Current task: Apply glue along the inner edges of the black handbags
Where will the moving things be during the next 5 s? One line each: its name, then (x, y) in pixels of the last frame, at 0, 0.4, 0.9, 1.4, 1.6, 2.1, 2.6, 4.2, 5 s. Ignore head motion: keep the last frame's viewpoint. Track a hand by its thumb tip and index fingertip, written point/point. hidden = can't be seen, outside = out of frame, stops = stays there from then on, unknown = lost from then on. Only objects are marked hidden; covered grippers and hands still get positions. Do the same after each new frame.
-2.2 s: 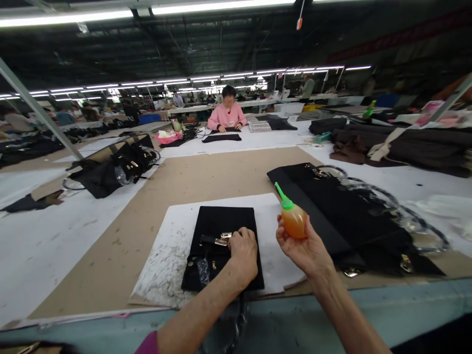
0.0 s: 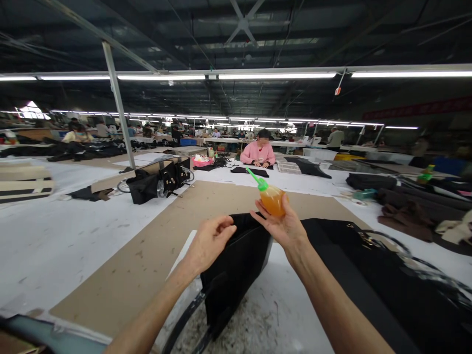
orange glue bottle with green nozzle: (272, 201) (286, 207) (289, 210) (282, 215) (283, 216) (287, 220) (290, 228) (368, 280) (342, 255)
black handbag with wrapped handles: (235, 267) (242, 275) (243, 275) (222, 269) (223, 270) (230, 266) (228, 262) (226, 288) (225, 293)
left hand: (232, 227)/(234, 223) (263, 244)/(251, 254) (241, 261)/(242, 265) (145, 248)/(150, 241) (189, 225)/(196, 216) (246, 251)/(228, 226) unknown
right hand: (282, 195)/(275, 194) (297, 202)/(286, 201) (302, 203)/(290, 203) (294, 207)/(285, 205) (296, 208)/(287, 206) (296, 212)/(290, 210) (299, 217)/(293, 215) (375, 286)/(372, 256) (346, 263)/(350, 239)

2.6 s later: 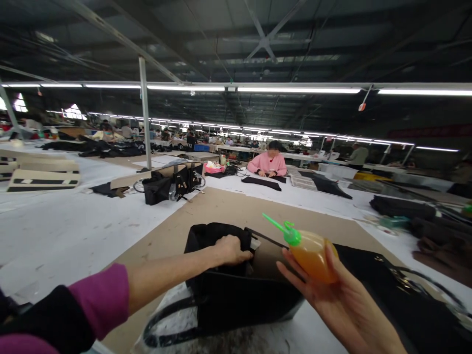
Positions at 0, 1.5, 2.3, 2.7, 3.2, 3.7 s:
orange glue bottle with green nozzle: (313, 256) (422, 344) (382, 302) (386, 309) (385, 326) outside
black handbag with wrapped handles: (240, 285) (234, 316) (233, 321) (234, 321) (234, 323) (234, 325)
right hand: (326, 246)/(317, 241) outside/(424, 310) (389, 314)/(392, 282) (392, 322)/(394, 288) (392, 337)/(387, 303) outside/(389, 342)

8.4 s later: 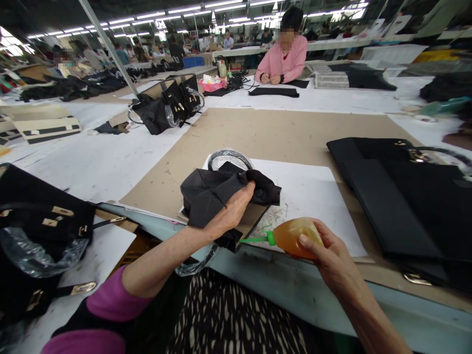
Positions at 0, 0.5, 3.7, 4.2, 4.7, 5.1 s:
orange glue bottle with green nozzle: (296, 237) (299, 245) (293, 105) (307, 108) (389, 92) (413, 126)
black handbag with wrapped handles: (229, 206) (228, 206) (252, 207) (254, 199) (281, 216) (277, 222)
right hand: (300, 235)/(296, 225) (304, 241)/(298, 233) (316, 84)/(295, 97) (338, 88)/(317, 98) (454, 53)/(396, 74) outside/(406, 107)

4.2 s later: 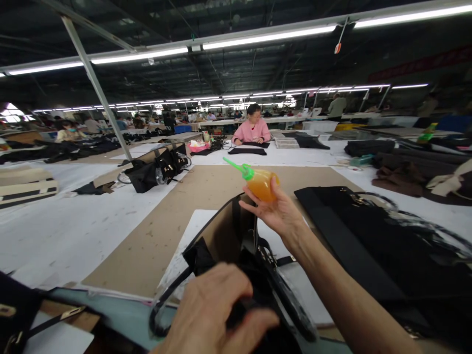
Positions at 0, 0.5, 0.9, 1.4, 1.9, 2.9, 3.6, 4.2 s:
orange glue bottle with green nozzle: (261, 184) (297, 180) (311, 200) (288, 200) (287, 216) (293, 213) (346, 221) (394, 215)
black handbag with wrapped handles: (232, 261) (256, 274) (255, 281) (249, 281) (245, 296) (248, 277) (235, 254) (236, 244)
left hand: (266, 312)/(252, 304) (246, 248)/(246, 257) (241, 269)/(247, 272) (250, 314)/(237, 314) (210, 243)/(206, 234) (225, 223)/(228, 228) (239, 184)/(240, 187) (255, 182)/(259, 185)
right hand: (273, 176)/(266, 177) (312, 168)/(298, 170) (327, 188)/(307, 189) (294, 190)/(289, 189) (292, 201)/(288, 198) (303, 199)/(297, 200) (361, 204)/(341, 202) (406, 215)/(394, 195)

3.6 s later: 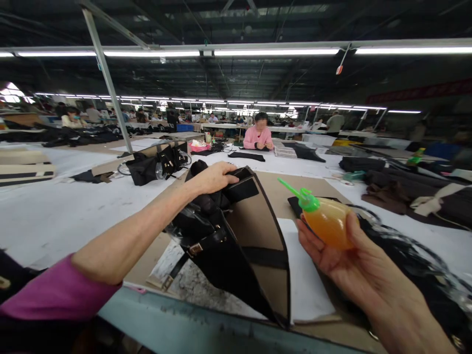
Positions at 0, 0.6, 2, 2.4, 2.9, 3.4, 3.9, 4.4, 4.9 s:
orange glue bottle with green nozzle: (329, 222) (368, 219) (344, 216) (340, 227) (341, 250) (338, 290) (335, 297) (305, 239) (297, 243)
black handbag with wrapped handles: (229, 246) (231, 237) (225, 256) (225, 263) (226, 265) (228, 265) (226, 262) (219, 230) (218, 229)
left hand: (238, 183)/(239, 186) (253, 183)/(256, 186) (258, 209)/(260, 212) (259, 210)/(260, 212) (260, 211)/(261, 214) (261, 213)/(262, 216) (258, 207)/(260, 209) (246, 192)/(246, 195) (242, 194)/(242, 197)
right hand: (342, 208)/(327, 206) (376, 218)/(371, 203) (344, 222)/(353, 203) (341, 232)/(348, 213) (343, 256)/(346, 234) (340, 298)/(339, 269) (338, 299)/(335, 276) (308, 243)/(315, 228) (294, 246)/(300, 230)

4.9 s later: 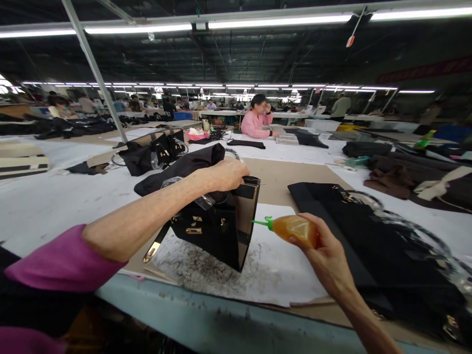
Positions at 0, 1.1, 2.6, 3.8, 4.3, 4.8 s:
orange glue bottle with green nozzle: (295, 231) (291, 255) (282, 277) (288, 306) (288, 315) (288, 319)
black handbag with wrapped handles: (212, 218) (203, 248) (201, 265) (197, 273) stops
left hand: (238, 182)/(237, 184) (217, 226)/(230, 226) (208, 275)/(226, 256) (214, 273)/(224, 255) stops
right hand: (292, 234)/(299, 218) (292, 259)/(298, 245) (286, 271)/(282, 267) (291, 298)/(282, 290) (293, 303)/(283, 293) (290, 310)/(283, 302)

